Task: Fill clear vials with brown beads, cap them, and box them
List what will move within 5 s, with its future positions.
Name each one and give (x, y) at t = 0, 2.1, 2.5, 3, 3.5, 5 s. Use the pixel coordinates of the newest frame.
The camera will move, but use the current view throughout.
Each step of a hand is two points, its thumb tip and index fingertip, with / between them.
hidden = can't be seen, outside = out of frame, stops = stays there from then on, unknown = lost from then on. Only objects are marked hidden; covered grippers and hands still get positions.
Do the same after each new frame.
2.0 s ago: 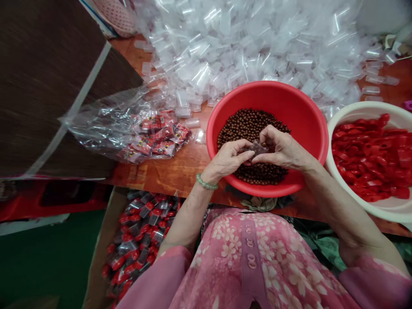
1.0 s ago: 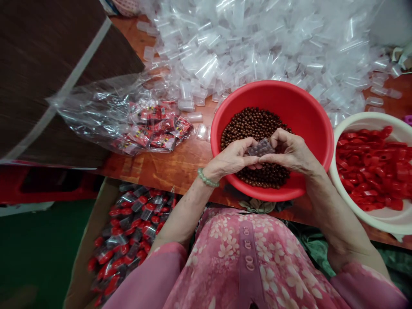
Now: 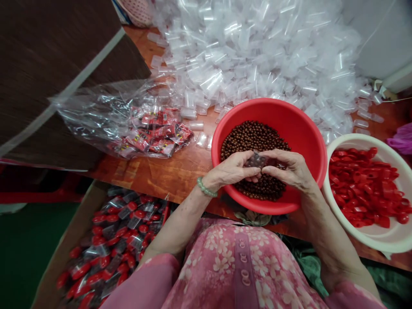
clear plastic vial: (256, 160) (252, 155) (252, 155) (253, 155) (253, 154) (240, 150)
left hand: (270, 174)/(261, 166) (255, 172)/(261, 147) (254, 175)/(263, 146) (256, 172)/(263, 146) (257, 169)/(264, 148) (256, 157)/(250, 150)

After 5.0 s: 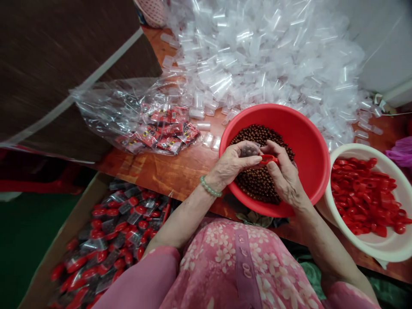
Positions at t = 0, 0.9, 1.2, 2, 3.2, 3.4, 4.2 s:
clear plastic vial: (250, 151) (254, 155) (256, 159) (258, 163) (257, 158) stops
red vial cap: (268, 160) (277, 152) (269, 149) (268, 154) (263, 151) (262, 151) (262, 148)
left hand: (266, 159)/(258, 153) (269, 163)/(265, 158) (267, 168)/(265, 164) (269, 170)/(264, 170) (277, 162)/(265, 166) (275, 160)/(264, 166) (272, 155)/(263, 164)
right hand: (268, 162)/(265, 142) (274, 156)/(279, 145) (267, 155)/(271, 144) (268, 160)/(268, 153) (250, 170)/(260, 141) (247, 170)/(257, 142) (250, 167)/(260, 141)

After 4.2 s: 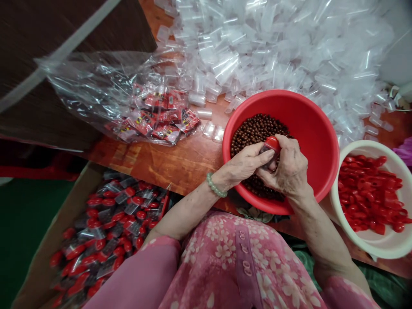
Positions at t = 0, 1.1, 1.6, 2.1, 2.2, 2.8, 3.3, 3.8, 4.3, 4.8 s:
clear plastic vial: (268, 153) (258, 159) hidden hidden hidden hidden hidden hidden hidden hidden
red vial cap: (272, 142) (261, 142) hidden hidden hidden hidden hidden hidden hidden hidden
clear plastic vial: hidden hidden (292, 158) (288, 158) (287, 159) (256, 163) (263, 160) (269, 162) (269, 160) (271, 164)
left hand: (286, 152)/(271, 160) (269, 144)/(264, 150) unknown
right hand: (256, 162)/(271, 135) (257, 175)/(271, 134) (290, 158)/(290, 155) unknown

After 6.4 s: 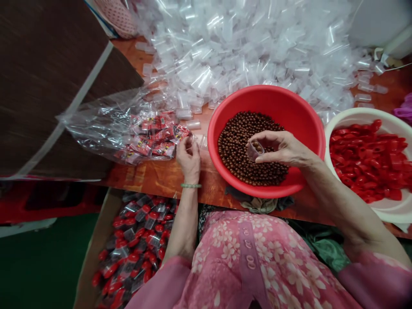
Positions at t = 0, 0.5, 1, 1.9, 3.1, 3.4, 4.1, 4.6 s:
clear plastic vial: (255, 149) (258, 153) (260, 152) (259, 154) (256, 157) (255, 157) (257, 158) (258, 158)
left hand: (197, 141)/(192, 136) (266, 160)/(264, 146) (268, 161)/(263, 159) (267, 165)/(265, 156) (261, 163)/(262, 154) (260, 162)/(258, 153) (261, 163)/(262, 156) (261, 163)/(262, 157)
right hand: (254, 162)/(248, 145) (261, 162)/(249, 148) (262, 163)/(266, 153) (264, 159)/(261, 148) (338, 148)/(330, 145) (337, 147)/(330, 142) (328, 142)/(333, 140) (346, 153)/(352, 153)

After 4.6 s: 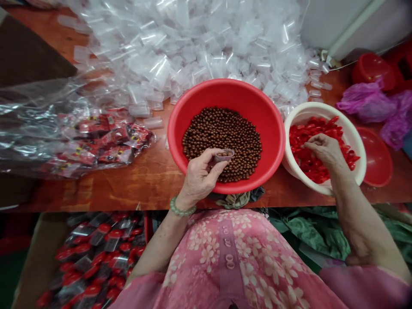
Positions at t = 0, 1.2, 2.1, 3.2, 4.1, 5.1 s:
clear plastic vial: (223, 156) (221, 157) (219, 159) (210, 158) (216, 156) (217, 160)
red vial cap: hidden (249, 145) (219, 149) (215, 149) (214, 145) (217, 150)
left hand: (226, 162)/(227, 155) (230, 163)/(228, 158) (228, 161)/(222, 165) (218, 149)/(218, 157) (220, 149)/(222, 152) (228, 157)/(221, 157)
right hand: (303, 144)/(308, 143) (250, 141)/(252, 131) (224, 153)/(214, 147) (226, 165)/(221, 138) (209, 174)/(209, 136) (213, 171)/(210, 144)

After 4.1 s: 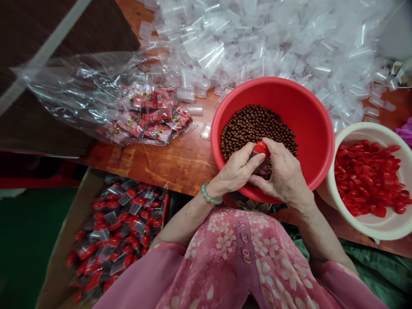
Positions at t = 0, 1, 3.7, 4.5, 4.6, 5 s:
clear plastic vial: (205, 131) (205, 131) (234, 159) (246, 184) (250, 173) (261, 143)
left hand: (268, 154)/(264, 157) (277, 166)/(264, 162) (229, 155)/(236, 140) (247, 158)/(252, 154) (238, 155)/(243, 148) (226, 152)/(226, 131)
right hand: (246, 175)/(260, 138) (250, 173)/(258, 146) (291, 170)/(280, 149) (260, 185)/(241, 173) (259, 170)/(249, 162) (267, 143)/(262, 143)

